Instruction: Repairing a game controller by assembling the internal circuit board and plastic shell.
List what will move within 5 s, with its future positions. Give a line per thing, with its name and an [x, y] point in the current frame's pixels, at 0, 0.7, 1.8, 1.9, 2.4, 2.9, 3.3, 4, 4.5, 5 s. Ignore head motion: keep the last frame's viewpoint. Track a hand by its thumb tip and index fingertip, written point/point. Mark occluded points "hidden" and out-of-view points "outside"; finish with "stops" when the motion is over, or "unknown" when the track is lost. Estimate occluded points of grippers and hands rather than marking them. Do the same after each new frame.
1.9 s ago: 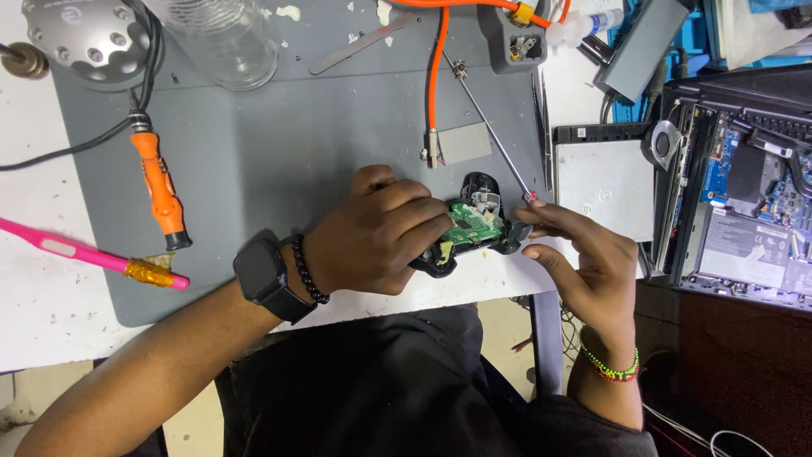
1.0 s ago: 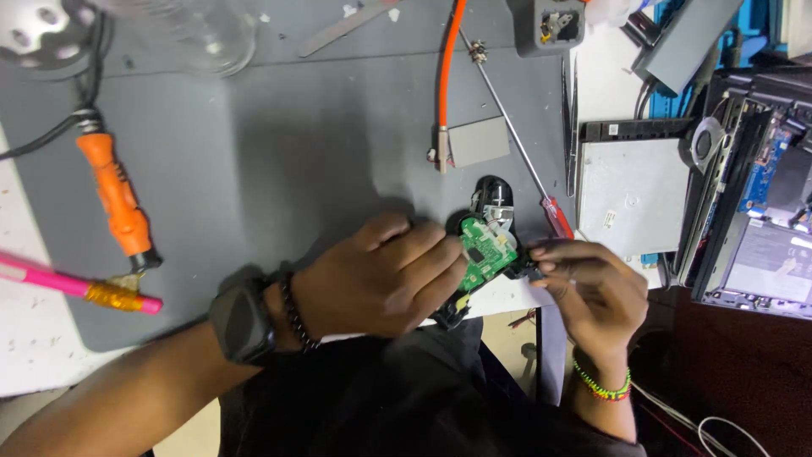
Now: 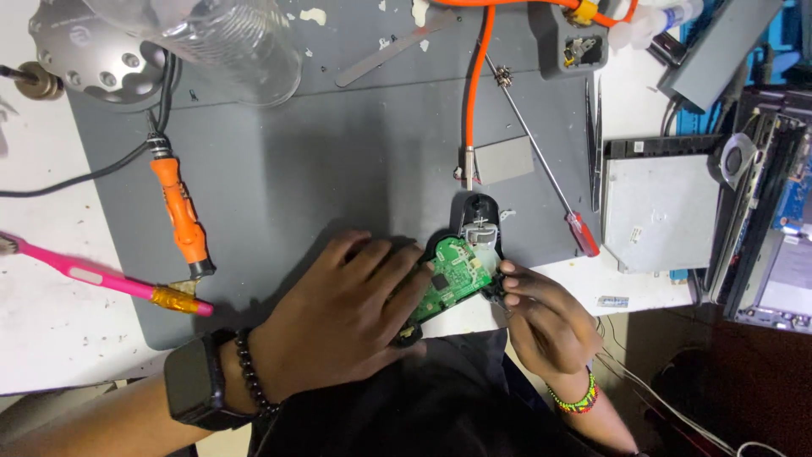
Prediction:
opened black game controller with green circuit board: [444, 275] [447, 289] [460, 280] [464, 280] [464, 280] [465, 276] [467, 277] [438, 262] [443, 244] [438, 241]
left hand: [432, 355]/[427, 267] [462, 307]/[417, 289] [477, 309]/[469, 233] [491, 314]/[472, 210] [471, 299]/[449, 265] [468, 293]/[445, 265] [469, 293]/[443, 265] [484, 261]/[466, 219] [493, 237]/[481, 215] [467, 250]/[474, 213]
right hand: [507, 301]/[518, 305] [501, 314]/[511, 301] [490, 314]/[515, 305] [489, 311]/[516, 307] [479, 309]/[503, 301] [477, 308]/[496, 298] [476, 307]/[494, 296] [492, 264]/[504, 256] [514, 232]/[524, 196] [491, 245]/[519, 187]

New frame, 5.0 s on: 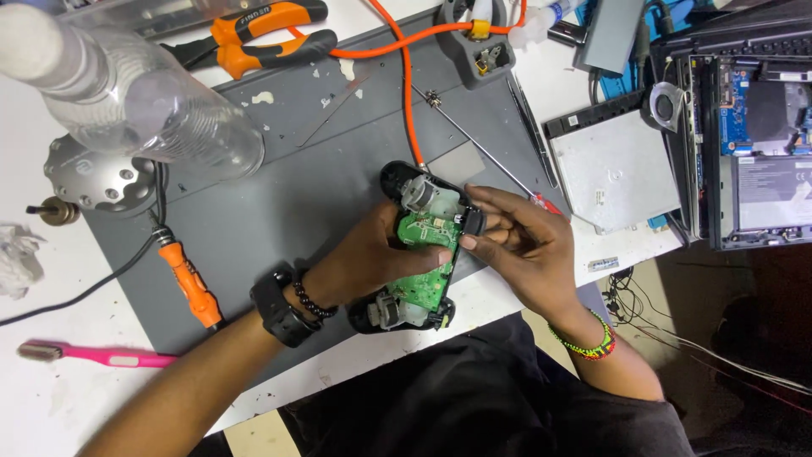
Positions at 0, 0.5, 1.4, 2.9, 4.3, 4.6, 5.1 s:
opened black game controller with green circuit board: [421, 251] [417, 246] [426, 248] [452, 284] [443, 279] [448, 299] [449, 296]
left hand: [447, 252]/[447, 219] [446, 246]/[418, 208] [430, 233]/[429, 217] [457, 292]/[455, 238] [464, 295]/[455, 233] [468, 304]/[466, 262] [457, 304]/[463, 256]
right hand: [466, 242]/[475, 186] [445, 260]/[435, 252] [446, 260]/[437, 267] [488, 291]/[502, 250] [489, 276]/[501, 273] [502, 298]/[506, 292] [490, 300]/[506, 285]

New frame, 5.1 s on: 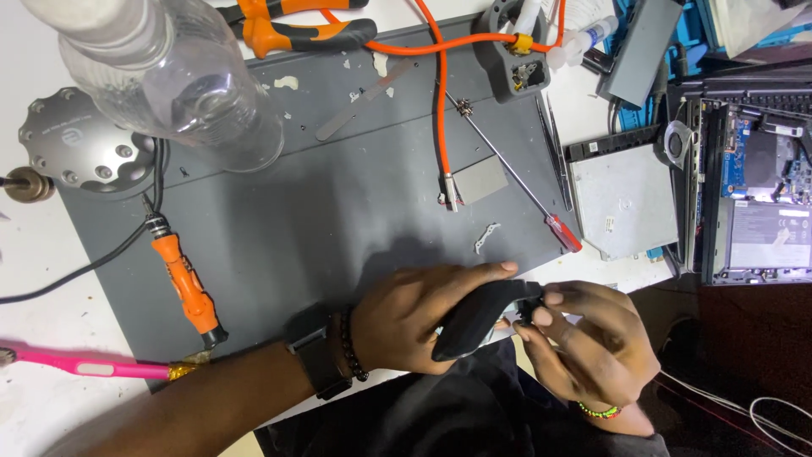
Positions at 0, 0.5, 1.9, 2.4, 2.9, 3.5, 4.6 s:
opened black game controller with green circuit board: [482, 317] [485, 309] [470, 292] [480, 295] [487, 310] [475, 318] [453, 333]
left hand: [495, 328]/[506, 278] [466, 309]/[494, 261] [483, 312]/[493, 249] [477, 320]/[479, 251] [486, 331]/[481, 255] [468, 338]/[496, 275] [472, 330]/[477, 296]
right hand: [522, 324]/[541, 310] [522, 299]/[553, 295] [513, 290]/[532, 283] [517, 296]/[539, 285] [517, 305]/[544, 291] [508, 332]/[539, 308] [514, 376]/[533, 336]

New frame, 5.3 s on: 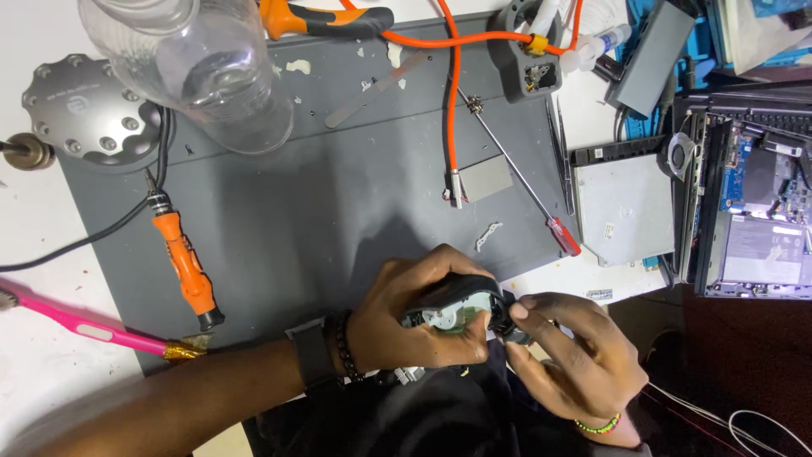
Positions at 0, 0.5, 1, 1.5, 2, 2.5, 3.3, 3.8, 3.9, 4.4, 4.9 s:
opened black game controller with green circuit board: [454, 321] [454, 321] [450, 324] [461, 322] [483, 320] [488, 306] [477, 297] [484, 278] [485, 272] [484, 272] [526, 204]
left hand: [483, 325]/[484, 280] [484, 316]/[493, 282] [480, 296]/[489, 272] [494, 301]/[506, 270] [499, 312]/[518, 294] [484, 298]/[493, 222] [481, 287]/[486, 215] [484, 261]/[491, 213] [483, 263]/[478, 210] [500, 271]/[493, 207] [494, 274]/[479, 173]
right hand: [510, 337]/[525, 316] [508, 337]/[522, 310] [505, 324]/[513, 290] [516, 306]/[521, 269] [538, 289]/[530, 259] [521, 310]/[528, 295] [513, 279]/[511, 266] [549, 294]/[550, 272] [530, 304]/[536, 261] [506, 296]/[513, 264] [566, 201]/[597, 142]

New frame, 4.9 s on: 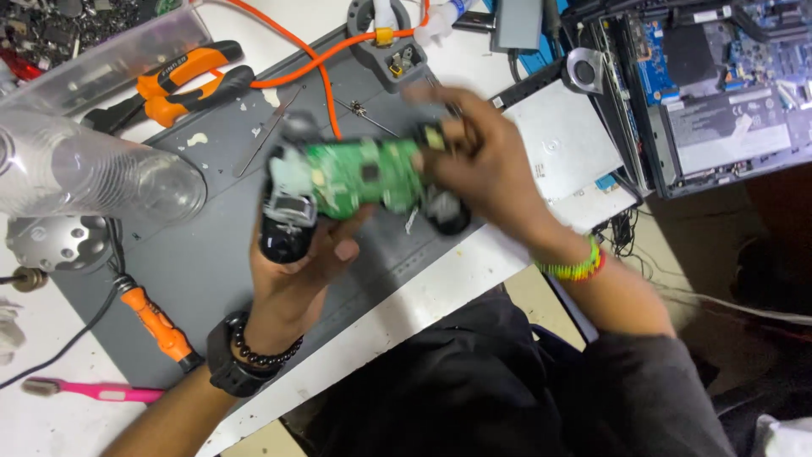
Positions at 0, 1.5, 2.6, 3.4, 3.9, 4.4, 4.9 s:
opened black game controller with green circuit board: [364, 178] [323, 244] [291, 244] [299, 252] [307, 246] stops
small white plastic bracket: [411, 221] hidden [420, 252] [350, 233] [349, 238] [344, 235] [350, 238]
left hand: [349, 246]/[302, 169] [314, 263]/[330, 226] [296, 249]/[268, 218] [304, 256]/[310, 227] [316, 254]/[327, 221] [324, 260]/[323, 224] [321, 251]/[328, 225]
right hand: [414, 160]/[412, 100] [408, 239]/[408, 220] [412, 258]/[411, 241] [337, 238]/[353, 236] [344, 256]/[350, 237] [333, 255]/[329, 221] [336, 255]/[346, 228]

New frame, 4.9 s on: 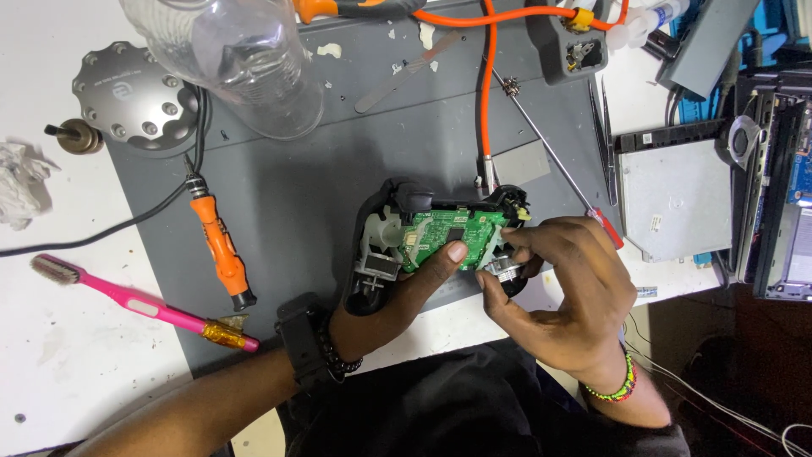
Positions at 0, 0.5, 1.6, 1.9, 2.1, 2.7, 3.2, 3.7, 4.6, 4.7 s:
left hand: [463, 250]/[470, 221] [462, 261]/[464, 215] [455, 243]/[460, 206] [459, 253]/[471, 213] [461, 255]/[464, 209] [464, 258]/[476, 221] [463, 261]/[471, 229] [464, 256]/[463, 222] [466, 255]/[473, 221] [463, 252]/[463, 214]

